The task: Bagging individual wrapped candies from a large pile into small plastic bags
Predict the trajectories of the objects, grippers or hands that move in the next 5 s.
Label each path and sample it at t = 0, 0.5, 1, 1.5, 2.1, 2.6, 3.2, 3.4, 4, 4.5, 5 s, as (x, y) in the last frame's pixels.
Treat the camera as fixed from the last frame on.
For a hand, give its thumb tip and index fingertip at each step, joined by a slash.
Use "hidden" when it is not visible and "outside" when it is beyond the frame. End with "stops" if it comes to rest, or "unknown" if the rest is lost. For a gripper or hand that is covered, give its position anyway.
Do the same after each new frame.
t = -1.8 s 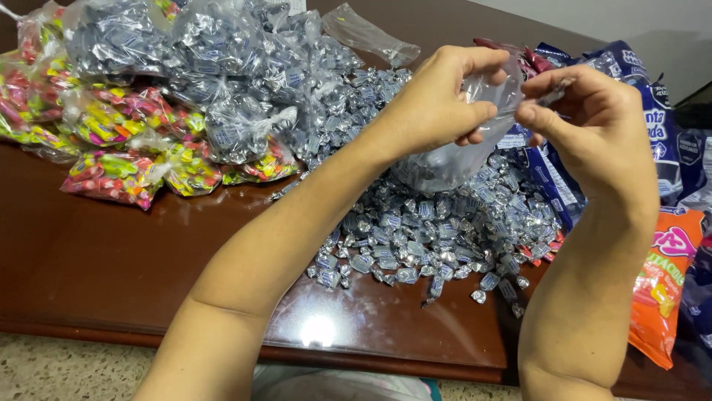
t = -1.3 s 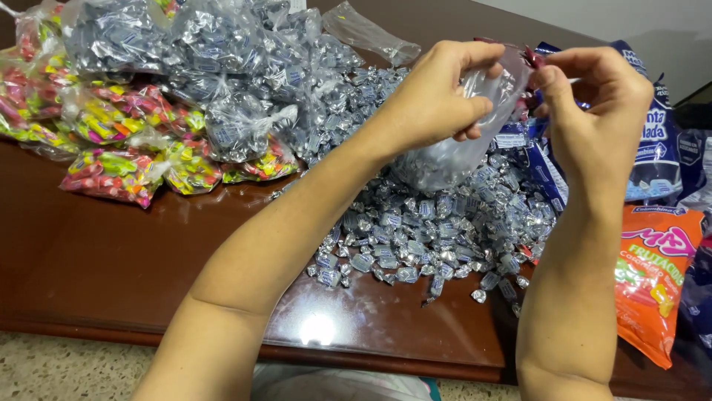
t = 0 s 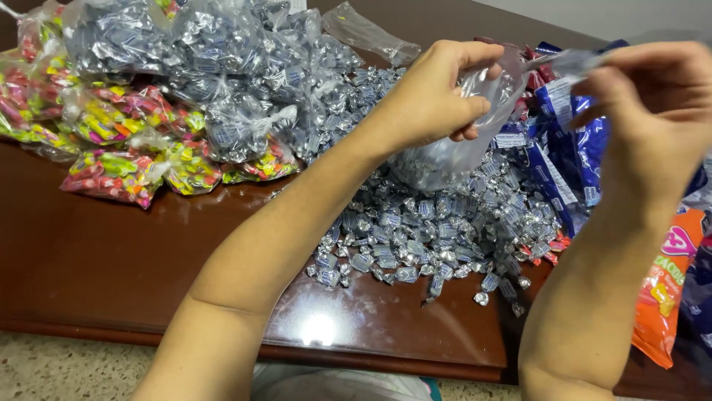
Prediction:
clear plastic bag filled with silver candies: (454, 143) (442, 150) (509, 133) (466, 62) (486, 13) (453, 15) (514, 55) (467, 38) (438, 84) (427, 54) (480, 159)
left hand: (476, 107)/(498, 44) (455, 91)/(500, 68) (515, 90)/(501, 177) (524, 51)/(549, 54) (517, 69)/(551, 75) (496, 62)/(491, 46) (460, 72)/(463, 86) (433, 47)/(444, 78) (449, 58)/(438, 82) (481, 96)/(479, 96) (516, 88)/(528, 83)
right hand: (593, 71)/(620, 63) (469, 142)/(485, 100) (524, 76)/(535, 107) (492, 111)/(514, 155) (695, 103)/(636, 126) (500, 110)/(494, 94) (540, 102)/(529, 107) (485, 102)/(489, 111) (473, 120)/(496, 146) (475, 137)/(485, 148) (528, 92)/(519, 102)

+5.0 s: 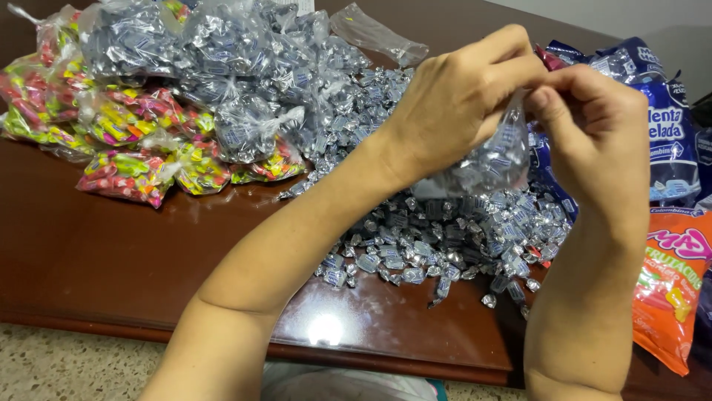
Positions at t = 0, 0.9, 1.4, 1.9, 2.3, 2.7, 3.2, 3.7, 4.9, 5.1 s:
clear plastic bag filled with silver candies: (487, 158) (464, 153) (460, 158) (457, 145) (464, 178) (469, 177) (545, 82) (566, 86) (231, 11) (235, 22)
small clear plastic bag: (377, 36) (377, 36) (377, 36) (377, 36) (377, 36) (377, 36) (377, 36) (377, 36) (365, 20) (362, 23)
left hand: (523, 86)/(536, 81) (484, 80)/(483, 81) (492, 87)/(484, 90) (519, 77)/(507, 85) (542, 131)/(528, 127) (550, 115)/(540, 133) (580, 83)/(544, 75) (550, 59)/(532, 70) (298, 7)/outside (353, 70)/(351, 57)
right hand: (536, 90)/(527, 100) (487, 94)/(548, 69) (505, 99)/(548, 77) (507, 93)/(511, 78) (555, 77)/(550, 81) (556, 95)/(555, 60) (493, 126)/(514, 125) (497, 133)/(524, 141) (399, 48)/(395, 46) (390, 66)/(379, 61)

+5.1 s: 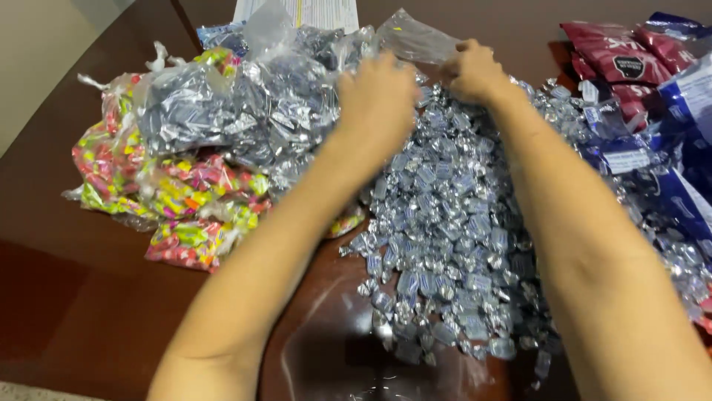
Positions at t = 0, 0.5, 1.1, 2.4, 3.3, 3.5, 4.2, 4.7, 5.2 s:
small clear plastic bag: (417, 39) (437, 42) (592, 129) (605, 161) (625, 172) (617, 165) (638, 195) (653, 171) (635, 172)
left hand: (412, 104)/(409, 87) (440, 94)/(439, 105) (549, 86)/(543, 95) (545, 132)/(620, 100) (573, 141)/(613, 99) (569, 139)/(606, 87) (610, 156)/(670, 104) (594, 148)/(664, 83) (576, 146)/(642, 92)
right hand: (450, 81)/(436, 75) (472, 56)/(468, 36) (601, 138)/(634, 93) (594, 138)/(603, 125) (596, 196)/(591, 163) (681, 127)/outside (635, 163)/(681, 136) (628, 269)/(660, 248) (614, 187)/(613, 166)

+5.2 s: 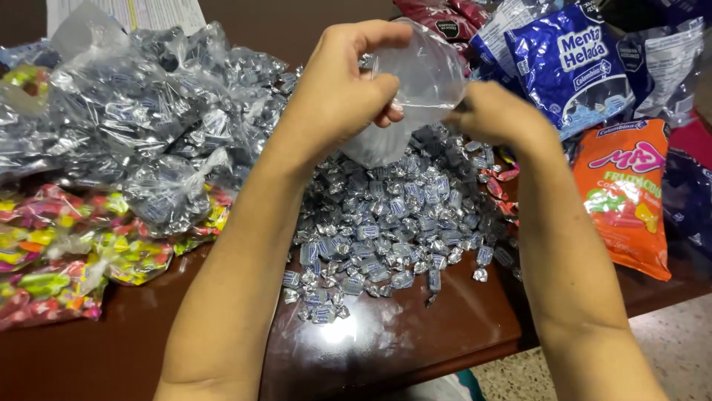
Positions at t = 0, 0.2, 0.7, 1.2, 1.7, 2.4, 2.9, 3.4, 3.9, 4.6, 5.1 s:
small clear plastic bag: (409, 91) (401, 91) (406, 108) (398, 120) (387, 120) (389, 117) (394, 115) (412, 117) (444, 95) (429, 104) (432, 112)
handful of silver wrapped candies: hidden (463, 45) (483, 19) (454, 16) (448, 26) (435, 56) (448, 64) hidden hidden hidden hidden
few silver wrapped candies: hidden hidden hidden hidden hidden hidden hidden hidden hidden (475, 108) (481, 15)
left hand: (382, 86)/(414, 33) (376, 83)/(404, 29) (390, 103)/(408, 46) (402, 97)/(415, 51) (400, 90)/(407, 48) (403, 88)/(404, 35) (406, 98)/(415, 39) (416, 104)/(426, 37) (436, 95)/(446, 19) (421, 92)/(429, 29) (425, 100)/(432, 34)
right hand: (445, 123)/(442, 107) (454, 70)/(446, 59) (478, 30)/(468, 11) (449, 35)/(439, 9) (445, 50)/(431, 27) (441, 83)/(427, 51) (440, 79)/(433, 46) (431, 87)/(430, 48) (479, 134)/(486, 130) (473, 113)/(471, 103) (475, 28)/outside

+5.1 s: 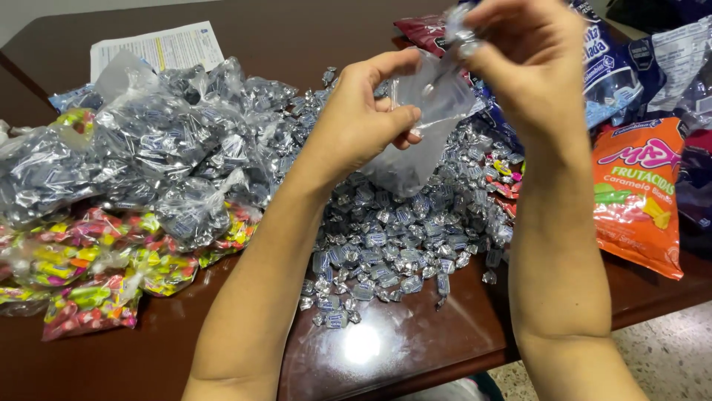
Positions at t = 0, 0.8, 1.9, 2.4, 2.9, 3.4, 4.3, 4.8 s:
small clear plastic bag: (423, 125) (409, 117) (411, 115) (408, 115) (407, 117) (408, 116) (409, 116) (415, 121)
silver wrapped candy: hidden hidden hidden hidden hidden hidden (492, 105) (464, 60)
left hand: (415, 114)/(418, 55) (404, 105)/(403, 48) (407, 108)/(411, 51) (401, 109)/(408, 52) (403, 110)/(409, 52) (402, 110)/(408, 51) (405, 108)/(409, 49) (414, 114)/(417, 52)
right hand: (454, 47)/(466, 20) (485, 133)/(490, 126) (471, 37)/(497, 11) (472, 124)/(478, 114) (491, 147)/(476, 145) (486, 144)/(469, 139) (487, 107)/(485, 88) (456, 61)/(478, 24)

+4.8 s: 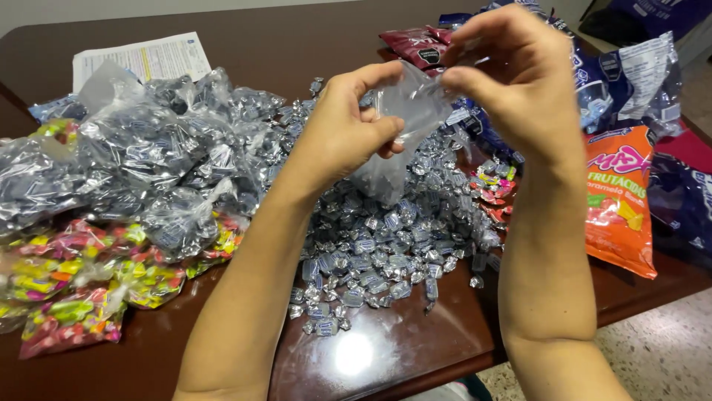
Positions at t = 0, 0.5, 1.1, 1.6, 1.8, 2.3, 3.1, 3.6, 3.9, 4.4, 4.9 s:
small clear plastic bag: (400, 131) (398, 130) (392, 118) (392, 121) (397, 125) (397, 130) (395, 132) (391, 110) (390, 119) stops
pair of silver wrapped candies: hidden hidden hidden (458, 80) (493, 46) (439, 66) hidden hidden hidden hidden hidden
left hand: (399, 124)/(400, 66) (396, 120)/(395, 63) (389, 105)/(385, 50) (388, 109)/(387, 55) (392, 113)/(392, 60) (395, 119)/(393, 60) (395, 115)/(396, 63) (387, 97)/(377, 42) (384, 100)/(372, 50) (384, 103)/(375, 50) (387, 104)/(381, 51)
right hand: (437, 75)/(457, 41) (422, 60)/(434, 39) (430, 166)/(421, 156) (467, 82)/(468, 66) (504, 39)/(519, 20) (449, 65)/(458, 47) (417, 78)/(430, 43) (449, 41)/(471, 36) (421, 134)/(419, 118) (434, 150)/(425, 145) (454, 49)/(475, 26)

